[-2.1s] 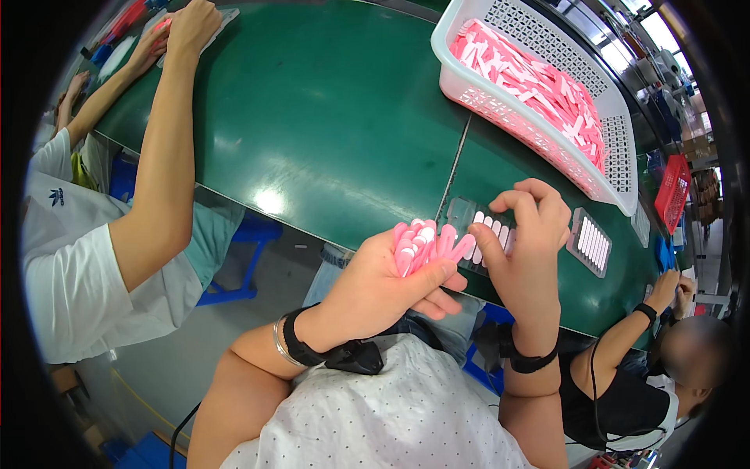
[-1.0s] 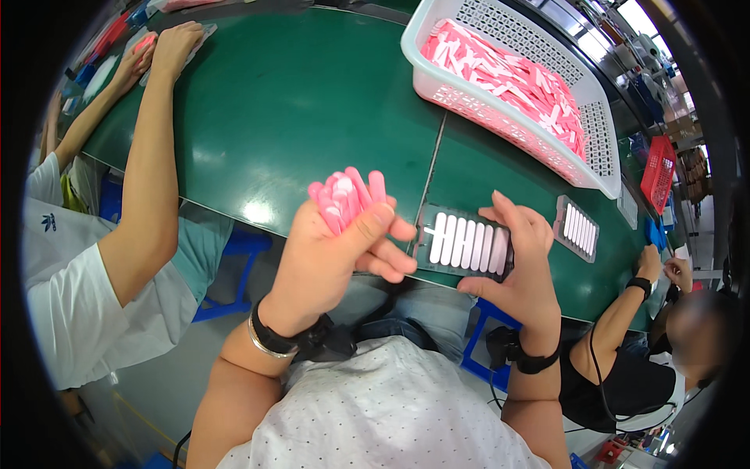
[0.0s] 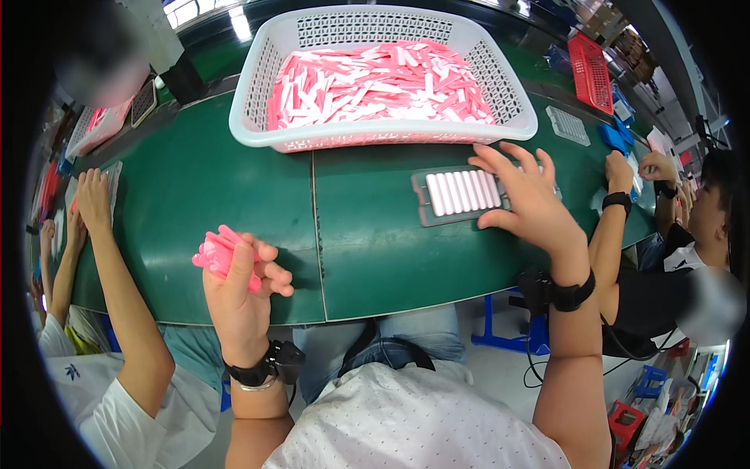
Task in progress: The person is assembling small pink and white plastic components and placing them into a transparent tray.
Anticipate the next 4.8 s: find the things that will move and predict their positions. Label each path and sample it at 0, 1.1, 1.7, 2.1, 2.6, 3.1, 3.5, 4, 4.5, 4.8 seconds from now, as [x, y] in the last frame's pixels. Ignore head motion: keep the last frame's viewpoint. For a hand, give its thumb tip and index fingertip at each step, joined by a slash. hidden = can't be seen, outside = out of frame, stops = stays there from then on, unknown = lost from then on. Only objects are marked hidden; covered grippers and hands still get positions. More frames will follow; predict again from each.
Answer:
bunch of pink and white sticks: [223, 254] [236, 239] [315, 282] [343, 278] [336, 278] [360, 295] [353, 288] [369, 297] [367, 285] [360, 286]
clear plastic tray: [459, 193] [483, 183] stops
clear plastic tray: hidden [596, 54] [363, 248] [356, 246] [374, 249] [362, 254] stops
left hand: [235, 240]/[250, 237] [258, 229]/[267, 238] [338, 288]/[343, 277] [361, 282]/[364, 265] [353, 280]/[366, 273] [375, 292]/[378, 282] [373, 288]/[382, 279] [394, 301]/[409, 298] [388, 294]/[398, 280] [383, 288]/[397, 277]
right hand: [480, 222]/[478, 146] [597, 86]/[590, 33] [378, 286]/[362, 223] [375, 263]/[368, 243] [411, 294]/[403, 214] [404, 282]/[403, 258] [430, 267]/[422, 254] [415, 294]/[413, 282] [411, 245]/[407, 216] [395, 272]/[385, 243]

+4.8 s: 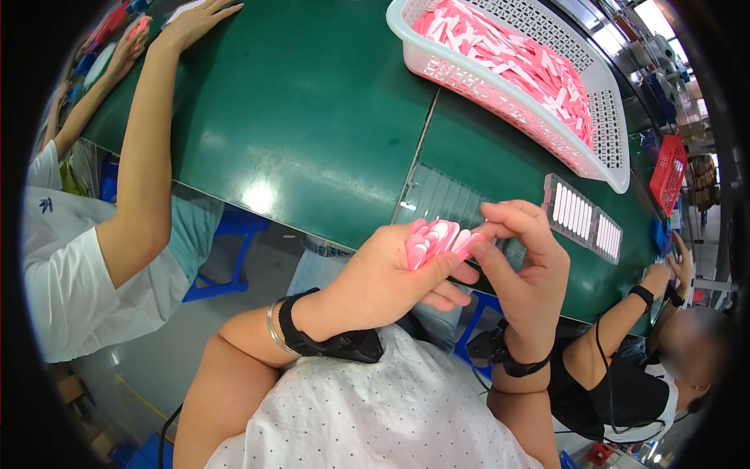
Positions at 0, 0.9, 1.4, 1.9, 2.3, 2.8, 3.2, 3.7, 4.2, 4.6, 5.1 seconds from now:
bunch of pink and white sticks: [436, 242] [418, 229] [411, 230] [434, 256] [426, 261] [418, 240] [415, 241] [412, 237] [404, 226] [416, 246] [410, 236]
left hand: [464, 254]/[472, 250] [441, 240]/[451, 240] [437, 236]/[450, 234] [456, 273]/[470, 271] [451, 274]/[464, 286] [446, 253]/[457, 271] [449, 260]/[452, 263] [434, 245]/[444, 236] [433, 234]/[435, 237] [440, 247]/[444, 245] [436, 247]/[439, 244]
right hand: [475, 246]/[484, 213] [507, 236]/[510, 232] [482, 246]/[484, 244] [459, 261]/[462, 240] [463, 283]/[472, 277] [461, 265]/[480, 237] [458, 265]/[476, 238] [469, 248]/[488, 215] [478, 213]/[488, 206] [466, 241]/[475, 222] [461, 244]/[465, 218]

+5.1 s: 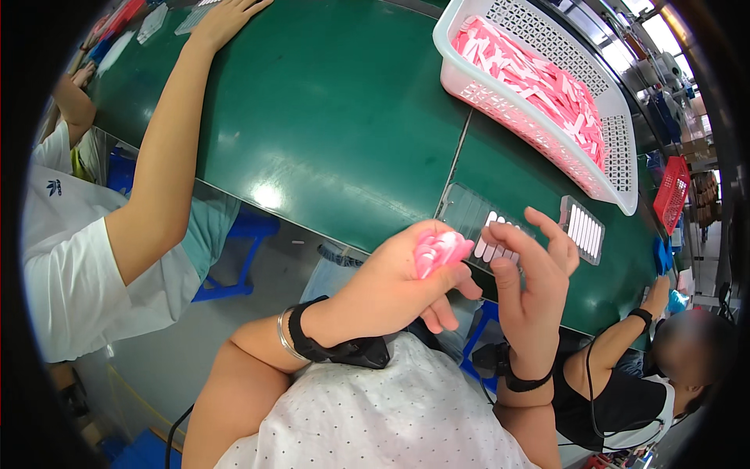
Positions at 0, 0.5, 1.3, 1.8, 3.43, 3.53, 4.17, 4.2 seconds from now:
bunch of pink and white sticks: [439, 251] [432, 244] [422, 246] [402, 232] [357, 217] [360, 215] [333, 137] [336, 133]
left hand: [465, 262]/[465, 259] [459, 246]/[463, 245] [455, 259]/[444, 246] [422, 238]/[434, 247] [390, 216]/[397, 216] [390, 215]/[398, 214] [368, 126]/[379, 132] [371, 124]/[381, 130]
right hand: [485, 259]/[491, 236] [481, 253]/[492, 233] [470, 256]/[475, 229] [474, 222]/[485, 207] [444, 249]/[458, 234] [442, 254]/[455, 233] [465, 278]/[510, 200] [464, 280]/[504, 203]

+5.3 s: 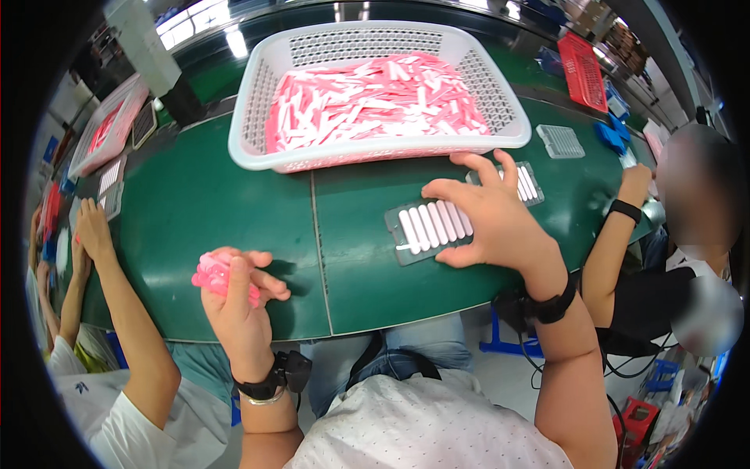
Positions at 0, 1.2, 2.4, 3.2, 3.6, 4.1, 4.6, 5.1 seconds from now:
bunch of pink and white sticks: [220, 276] [240, 283] [358, 316] [358, 300] [361, 304] [344, 301] [340, 303] [346, 301]
clear plastic tray: [431, 227] hidden [483, 200] stops
clear plastic tray: [560, 142] [430, 234] [366, 273] stops
left hand: [232, 256]/[238, 250] [258, 270]/[259, 267] [384, 322]/[405, 318] [383, 301]/[385, 292] [378, 304]/[389, 291] [368, 297]/[375, 290] [356, 293]/[375, 287] [367, 295]/[377, 282]
right hand: [451, 250]/[435, 197] [450, 254]/[409, 190] [402, 307]/[400, 301] [412, 283]/[408, 243] [423, 298]/[426, 281] [426, 254]/[428, 235] [438, 269]/[433, 272] [430, 281]/[419, 268]

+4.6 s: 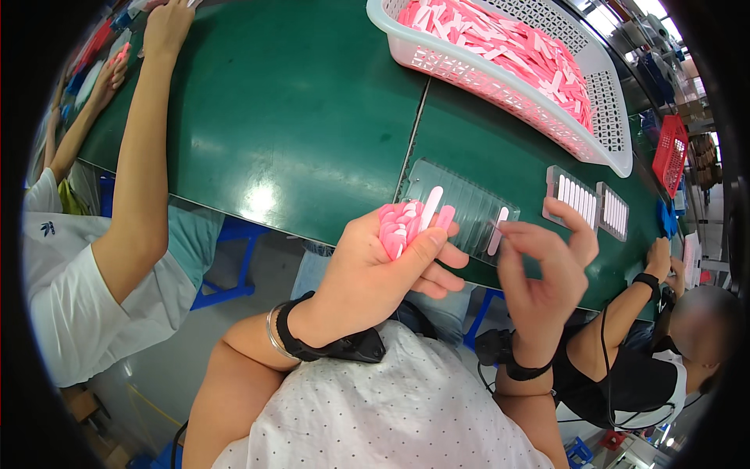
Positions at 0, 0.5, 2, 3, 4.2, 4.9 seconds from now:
bunch of pink and white sticks: [408, 226] [415, 228] [429, 247] [408, 237] [392, 227] [387, 222]
left hand: [440, 223]/[450, 227] [449, 231]/[454, 223] [457, 264]/[454, 285] [445, 253]/[451, 259] [428, 237]/[433, 227] [423, 228]/[430, 229]
right hand: [517, 241]/[516, 241] [499, 249]/[498, 231] [455, 249]/[459, 229] [458, 253]/[457, 233] [501, 220]/[509, 215] [480, 224]/[490, 212]

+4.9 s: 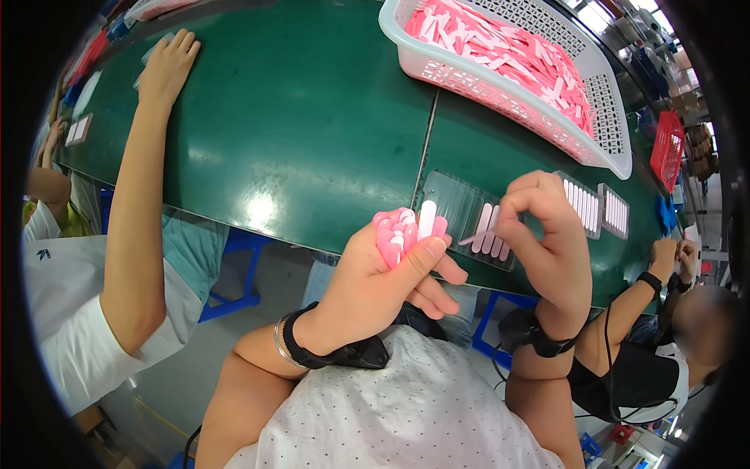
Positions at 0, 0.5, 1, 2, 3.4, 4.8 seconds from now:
bunch of pink and white sticks: [403, 233] [412, 235] [427, 248] [418, 247] [384, 233] [399, 243]
left hand: [438, 239]/[444, 238] [444, 236]/[446, 234] [453, 253]/[457, 250] [438, 247]/[455, 250] [419, 231]/[415, 233] [429, 256]/[433, 271]
right hand: [491, 232]/[501, 220] [486, 243]/[492, 222] [471, 248]/[481, 208] [449, 236]/[455, 217] [456, 264]/[465, 226] [450, 226]/[461, 199]

